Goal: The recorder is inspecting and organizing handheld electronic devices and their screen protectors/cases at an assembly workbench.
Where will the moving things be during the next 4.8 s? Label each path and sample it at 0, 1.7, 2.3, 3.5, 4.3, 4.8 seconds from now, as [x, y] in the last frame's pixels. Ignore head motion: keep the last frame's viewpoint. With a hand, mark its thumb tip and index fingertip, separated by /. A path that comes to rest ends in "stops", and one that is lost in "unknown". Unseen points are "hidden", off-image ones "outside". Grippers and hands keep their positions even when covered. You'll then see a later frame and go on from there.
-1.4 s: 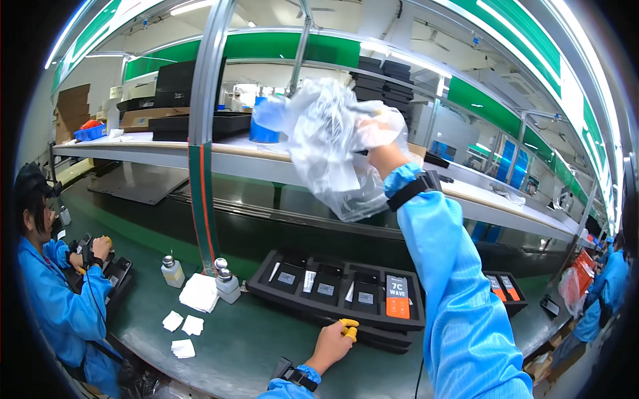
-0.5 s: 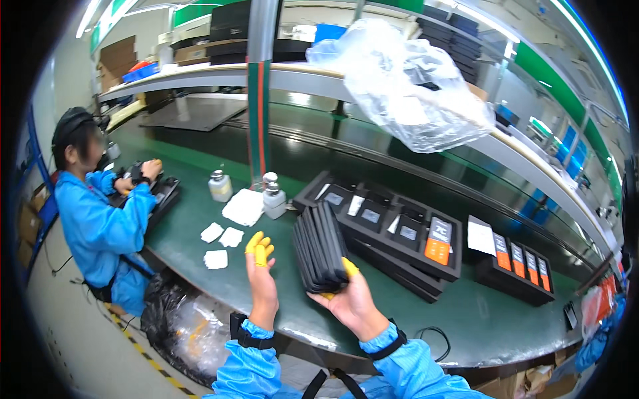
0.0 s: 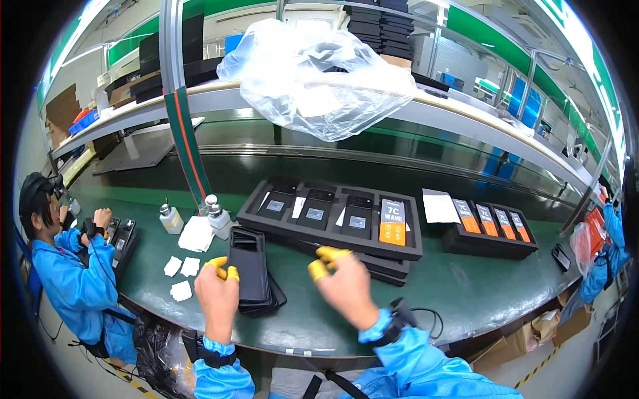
smartphone with 7C Wave screen film: [357, 217] [343, 255] [335, 258] [336, 247] [373, 234] [354, 214]
black phone case: [249, 264] [318, 257] [317, 266] hidden hidden hidden
left hand: [233, 271]/[224, 261] [304, 234]/[337, 225] [306, 234]/[330, 221] [305, 233]/[333, 228] [354, 270]/[351, 248] [299, 258]/[290, 243]
right hand: [316, 267]/[324, 253] [366, 281]/[370, 255] [352, 289]/[354, 269] [356, 282]/[353, 281] [379, 261]/[385, 249] [370, 224]/[376, 216]

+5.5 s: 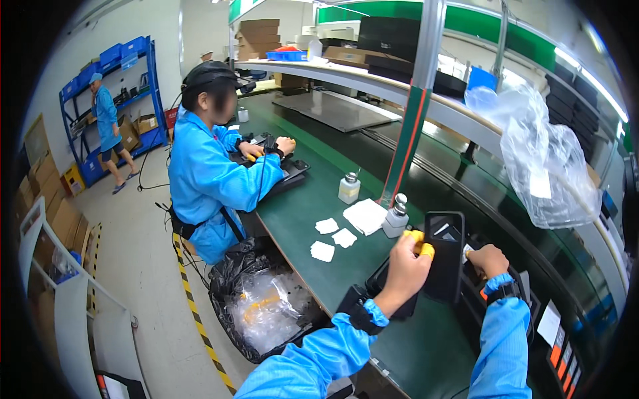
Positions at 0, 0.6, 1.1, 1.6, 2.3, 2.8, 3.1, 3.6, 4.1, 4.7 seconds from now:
smartphone with 7C Wave screen film: [505, 271] [526, 282] [473, 311] [470, 313] [466, 309] [502, 303] [500, 311] [503, 258] [468, 257] hidden
black phone case: [442, 255] [473, 284] [456, 305] [450, 308] hidden hidden hidden hidden hidden hidden
black phone case: hidden [409, 281] [409, 281] [409, 281] [409, 281] [409, 281] [409, 281] [409, 281] [409, 281] [412, 298]
left hand: [430, 249]/[429, 239] [465, 273]/[476, 267] [457, 267]/[479, 267] [462, 274]/[485, 279] [455, 270]/[480, 276] [466, 325]/[473, 313] [461, 332]/[466, 324] [464, 287]/[466, 270] [389, 266]/[383, 253] [399, 266]/[396, 260]
right hand: [474, 254]/[485, 258] [522, 299]/[530, 285] [467, 334]/[481, 314] [457, 337]/[468, 321] [453, 344]/[450, 337] [482, 333]/[484, 325] [487, 334]/[493, 327] [503, 269]/[515, 265] [470, 252]/[476, 253] [444, 226]/[456, 227]

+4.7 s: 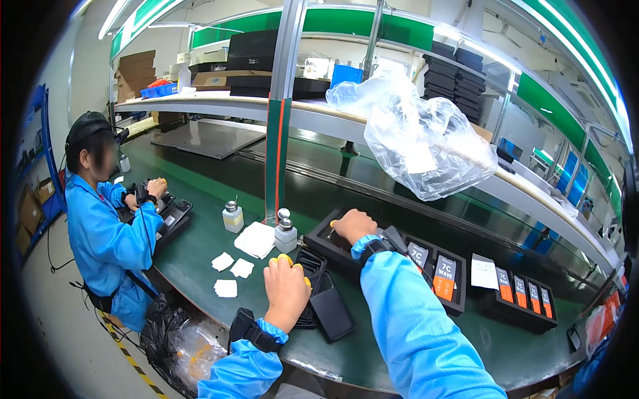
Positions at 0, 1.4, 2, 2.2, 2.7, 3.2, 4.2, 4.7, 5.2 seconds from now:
smartphone with 7C Wave screen film: [337, 232] [386, 305] [384, 304] [380, 300] [377, 299] [409, 283] [395, 234] [343, 228] [343, 228]
black phone case: [327, 304] [367, 307] hidden hidden hidden hidden hidden hidden hidden
left hand: [303, 279]/[297, 274] [363, 266]/[394, 267] [356, 270]/[389, 266] [347, 270]/[377, 262] [353, 265]/[387, 263] [389, 313]/[394, 302] [365, 274]/[371, 268] [364, 274]/[367, 267] [375, 281]/[382, 280]
right hand: [336, 226]/[350, 222] [394, 324]/[404, 301] [397, 320]/[408, 304] [413, 318]/[423, 304] [386, 331]/[382, 328] [414, 315]/[416, 301] [398, 242]/[414, 230] [359, 237]/[368, 230] [400, 284]/[401, 271]

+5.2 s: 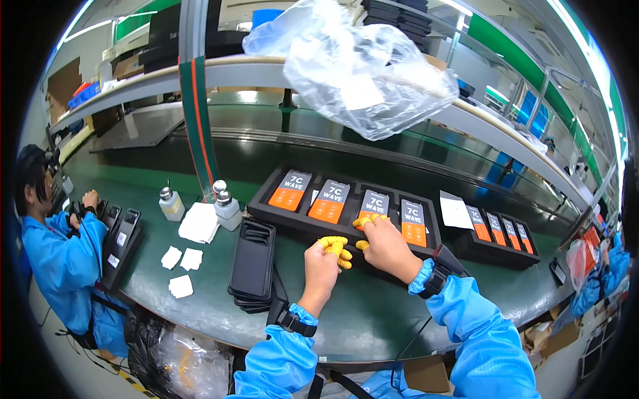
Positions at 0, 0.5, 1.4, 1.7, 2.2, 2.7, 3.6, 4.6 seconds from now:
smartphone with 7C Wave screen film: [290, 190] [290, 190] [335, 241] [337, 243] [484, 220] stops
black foam tray: [350, 210] [395, 231] [398, 245] [399, 246] [396, 245] [393, 242] [398, 251] [517, 228]
left hand: [337, 243]/[344, 240] [276, 243]/[284, 235] [298, 249]/[301, 240] [299, 251]/[302, 241] [299, 252]/[302, 241] [297, 252]/[301, 243] [277, 273]/[277, 258] [333, 270]/[335, 265]
right hand: [366, 242]/[364, 226] [421, 267]/[423, 254] [341, 238]/[333, 236] [340, 223]/[329, 221] [343, 214]/[340, 206] [335, 252]/[330, 225] [398, 281]/[390, 277] [528, 242]/[525, 237]

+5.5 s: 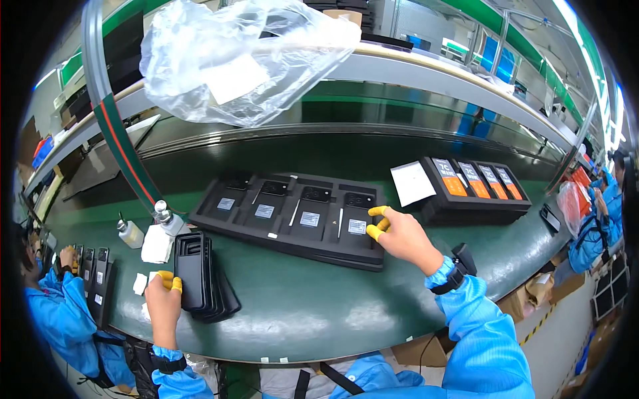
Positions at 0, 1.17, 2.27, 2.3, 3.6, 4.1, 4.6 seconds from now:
smartphone with 7C Wave screen film: [356, 219] [362, 212] [277, 262] [276, 262] [311, 228] [328, 240] [349, 216]
black phone case: [191, 271] [270, 245] [267, 271] [265, 271] hidden hidden hidden
left hand: [174, 286]/[165, 277] [268, 262]/[252, 201] [243, 233]/[280, 214] [242, 234]/[280, 216] [305, 271]/[297, 240] [318, 277]/[315, 250] [229, 252]/[218, 239]
right hand: [372, 229]/[374, 216] [382, 229]/[387, 199] [312, 284]/[308, 254] [310, 285]/[307, 252] [328, 274]/[325, 259] [339, 265]/[345, 244] [364, 212]/[381, 193]

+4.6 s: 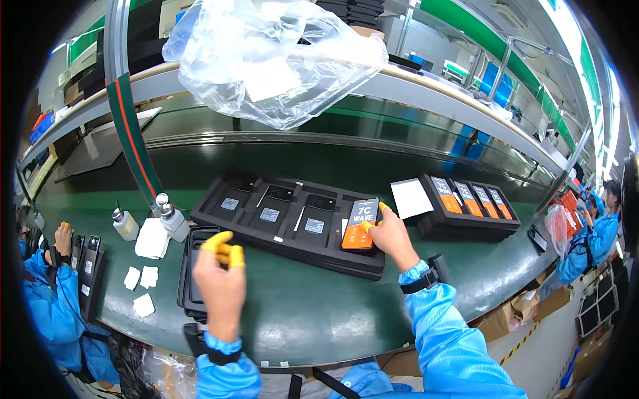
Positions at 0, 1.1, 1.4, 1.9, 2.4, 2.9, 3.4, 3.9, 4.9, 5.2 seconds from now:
smartphone with 7C Wave screen film: [316, 219] [307, 220] [329, 213] [307, 262] [303, 270] [293, 263] [327, 230] [316, 232] [317, 214] [307, 219]
black phone case: [200, 261] [258, 228] [273, 247] [282, 267] [282, 276] hidden hidden hidden hidden hidden
left hand: [236, 252]/[226, 238] [239, 229]/[251, 212] [256, 245]/[268, 210] [255, 233]/[287, 214] [265, 238]/[303, 222] [257, 239]/[295, 227] [325, 270]/[326, 255] [307, 266]/[303, 254] [210, 266]/[197, 251] [182, 279]/[175, 275]
right hand: [367, 224]/[383, 206] [293, 223]/[313, 217] [341, 213]/[347, 210] [333, 285]/[335, 250] [326, 290]/[325, 277] [328, 284]/[326, 277] [352, 263]/[350, 253] [337, 252]/[343, 243] [329, 220]/[340, 209] [314, 217]/[321, 207]

